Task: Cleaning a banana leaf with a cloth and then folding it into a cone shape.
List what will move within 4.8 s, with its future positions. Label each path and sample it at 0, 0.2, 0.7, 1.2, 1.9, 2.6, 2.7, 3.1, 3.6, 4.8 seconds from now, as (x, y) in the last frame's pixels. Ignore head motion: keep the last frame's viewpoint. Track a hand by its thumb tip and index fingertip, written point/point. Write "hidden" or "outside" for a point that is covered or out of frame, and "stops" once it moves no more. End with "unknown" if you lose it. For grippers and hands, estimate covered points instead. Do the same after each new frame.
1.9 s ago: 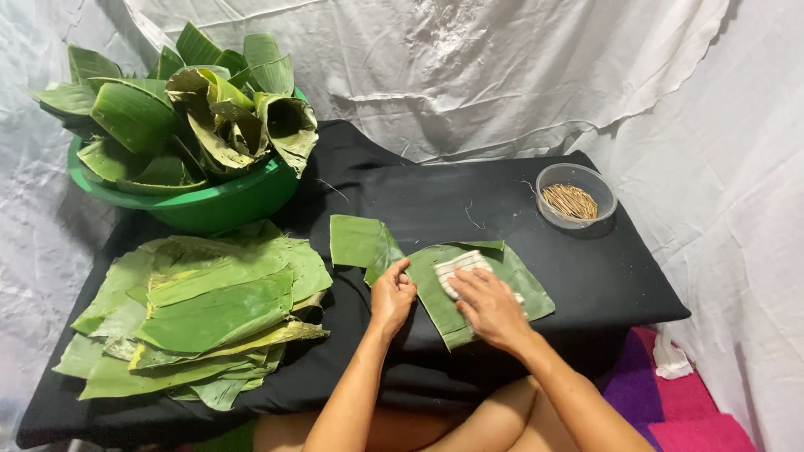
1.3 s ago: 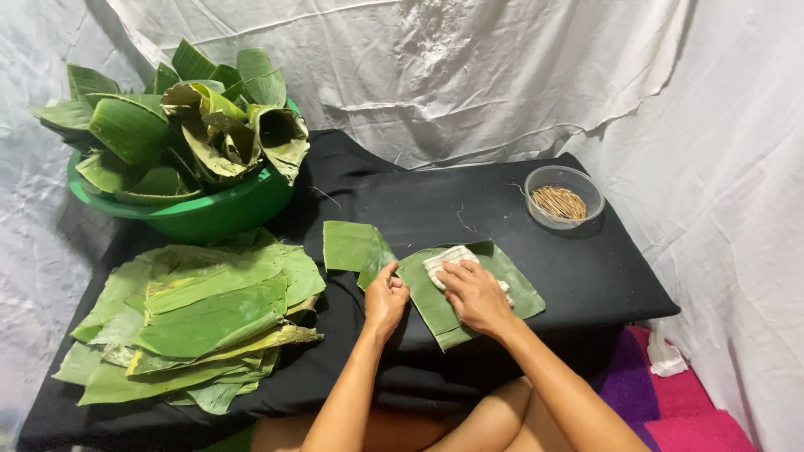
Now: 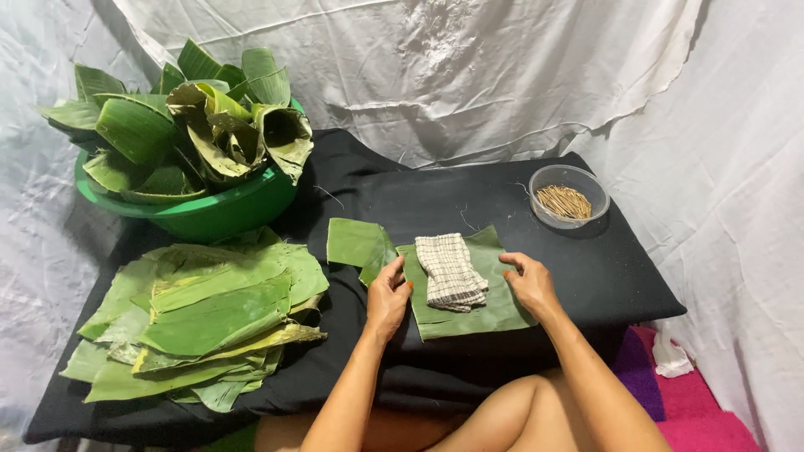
white checkered cloth: (451, 271) (451, 271) (451, 271) (454, 261) (431, 259) (436, 269) (454, 269) (455, 262) (456, 272) (436, 264)
left hand: (410, 288)/(402, 258) (411, 293)/(403, 259) (413, 287)/(410, 262) (466, 277)/(458, 255) (449, 282)/(443, 259) (449, 294)/(447, 270) (464, 296)/(464, 271) (466, 286)/(465, 261) (466, 299)/(466, 274) (448, 290)/(442, 262)

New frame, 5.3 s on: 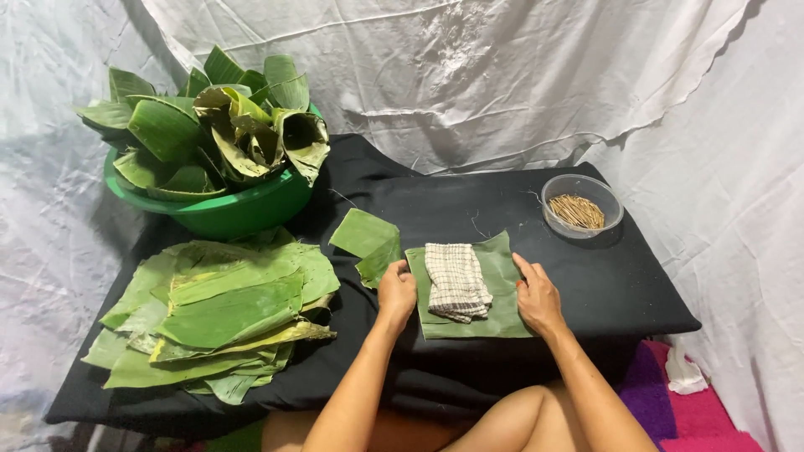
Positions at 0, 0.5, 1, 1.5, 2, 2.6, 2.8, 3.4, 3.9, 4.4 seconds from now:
large square banana leaf: (477, 290) (470, 296) (466, 292) (470, 292) (474, 255) (465, 291) (465, 287) (467, 287) (468, 276) (465, 289)
white checkered cloth: (457, 281) (451, 280) (498, 264) (550, 264) (550, 264) (550, 264) (550, 264) (507, 253) (457, 292) (446, 262)
left hand: (407, 277)/(407, 263) (419, 292)/(416, 274) (416, 293)/(417, 275) (417, 290)/(421, 279) (406, 276)/(411, 264) (420, 300)/(421, 281) stops
right hand: (521, 286)/(511, 255) (465, 290)/(462, 275) (513, 295)/(500, 277) (520, 278)/(527, 249) (524, 234)/(518, 227) (511, 295)/(510, 271) (518, 285)/(511, 264) (540, 282)/(519, 270) (487, 313)/(469, 318) (471, 289)/(447, 281)

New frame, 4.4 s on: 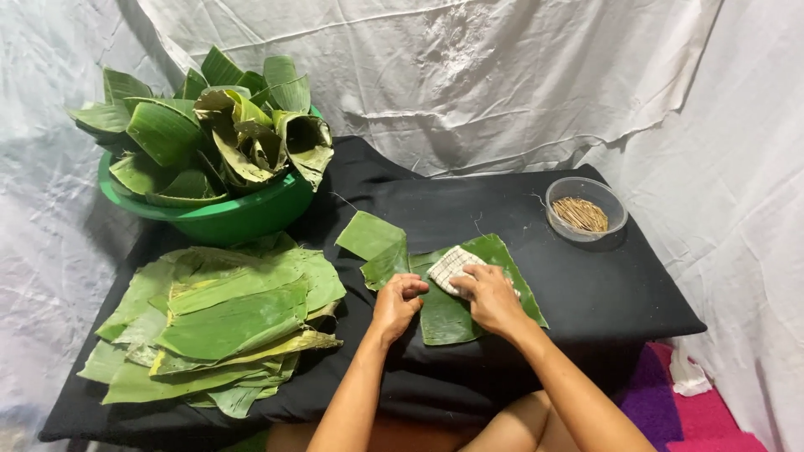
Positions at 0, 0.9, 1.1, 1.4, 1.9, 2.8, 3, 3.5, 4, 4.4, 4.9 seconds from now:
white checkered cloth: (456, 270) (470, 247) (473, 256) (478, 273) (555, 263) (570, 280) stops
left hand: (420, 304)/(428, 289) (420, 304)/(426, 290) (421, 305)/(427, 290) (421, 305)/(426, 290) (421, 304)/(427, 290) (425, 303)/(432, 281) (423, 298)/(429, 279) (419, 299)/(428, 275) (416, 285)/(422, 283) (412, 276)/(411, 264) (425, 292)/(416, 266)
right hand: (476, 294)/(451, 286) (488, 268)/(467, 258) (490, 279)/(469, 272) (502, 294)/(475, 289) (563, 287)/(547, 269) (514, 308)/(522, 273) (497, 334)/(496, 285) (522, 304)/(505, 286) (520, 258)/(524, 235) (513, 293)/(511, 284) (526, 285)/(521, 278)

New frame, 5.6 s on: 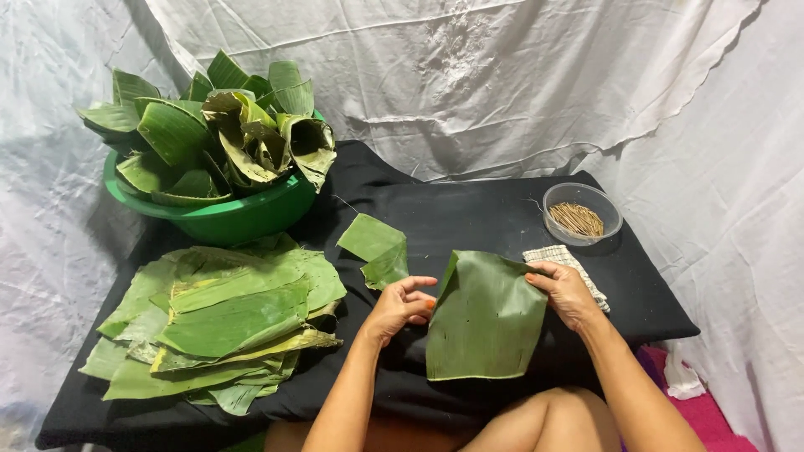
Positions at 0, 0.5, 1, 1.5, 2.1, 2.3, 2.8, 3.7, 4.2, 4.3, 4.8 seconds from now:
large square banana leaf: (485, 316) (468, 320) (457, 320) (457, 325) (459, 305) (457, 303) (464, 307) (476, 299) (476, 289) (477, 284) (479, 296)
left hand: (432, 306)/(433, 280) (418, 296)/(428, 281) (410, 291)/(424, 279) (427, 297)/(428, 271) (410, 296)/(428, 274) (410, 298)/(429, 276) (412, 280)/(423, 271) (422, 293)/(428, 268) stops
right hand: (528, 276)/(525, 267) (524, 273)/(523, 264) (499, 276)/(488, 283) (473, 281)/(469, 285) (461, 301)/(454, 288) (467, 295)/(462, 280) (469, 320)/(464, 311) (508, 285)/(514, 266) (496, 288)/(499, 275) (498, 286)/(497, 275) (487, 301)/(483, 286)

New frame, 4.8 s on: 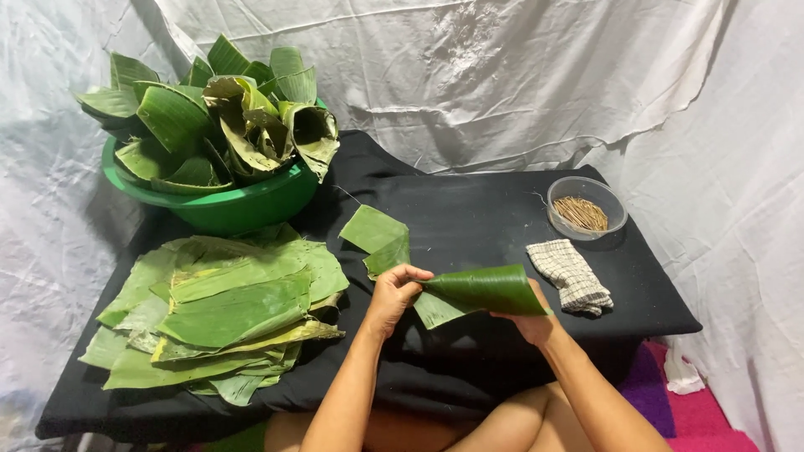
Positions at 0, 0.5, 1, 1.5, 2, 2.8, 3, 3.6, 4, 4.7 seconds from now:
large square banana leaf: (481, 291) (481, 295) (476, 287) (488, 295) (468, 275) (474, 256) (477, 260) (466, 263) (480, 263) (492, 264)
left hand: (423, 287)/(429, 275) (432, 290)/(430, 273) (436, 293)/(433, 273) (444, 304)/(449, 289) (439, 295)/(437, 263) (480, 307)/(450, 233) (491, 308)/(457, 232) (469, 282)/(456, 272) (474, 289)/(461, 265) (476, 237)/(479, 244)
right hand: (488, 296)/(485, 281) (493, 295)/(490, 262) (491, 290)/(491, 279) (488, 292)/(491, 288) (498, 266)/(504, 246) (510, 260)/(510, 234) (488, 279)/(500, 248) (480, 303)/(485, 261) (500, 293)/(501, 259) (519, 271)/(522, 249)

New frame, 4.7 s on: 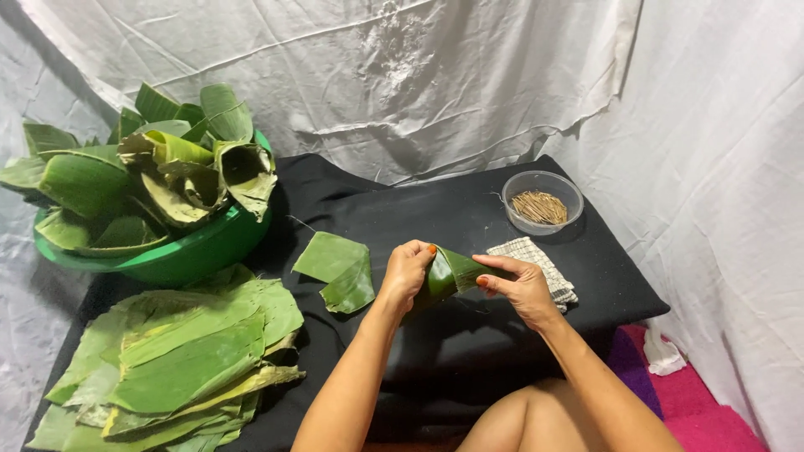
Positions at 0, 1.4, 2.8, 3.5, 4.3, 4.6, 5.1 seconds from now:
large square banana leaf: (450, 275) (492, 216) (487, 207) (487, 208) (486, 208) (483, 213) (479, 217)
small wooden pin: hidden hidden hidden (499, 203) (493, 219) (488, 226) (481, 230)
left hand: (432, 248)/(436, 255) (494, 218)/(491, 198) (486, 210)/(481, 197) (488, 209)/(482, 197) (485, 214)/(481, 200) (483, 223)/(479, 206) (478, 229)/(475, 213)
right hand: (476, 280)/(477, 256) (525, 211)/(525, 200) (513, 209)/(516, 207) (512, 207)/(505, 202) (498, 225)/(497, 222) (496, 232)/(495, 227) (489, 234)/(488, 229)

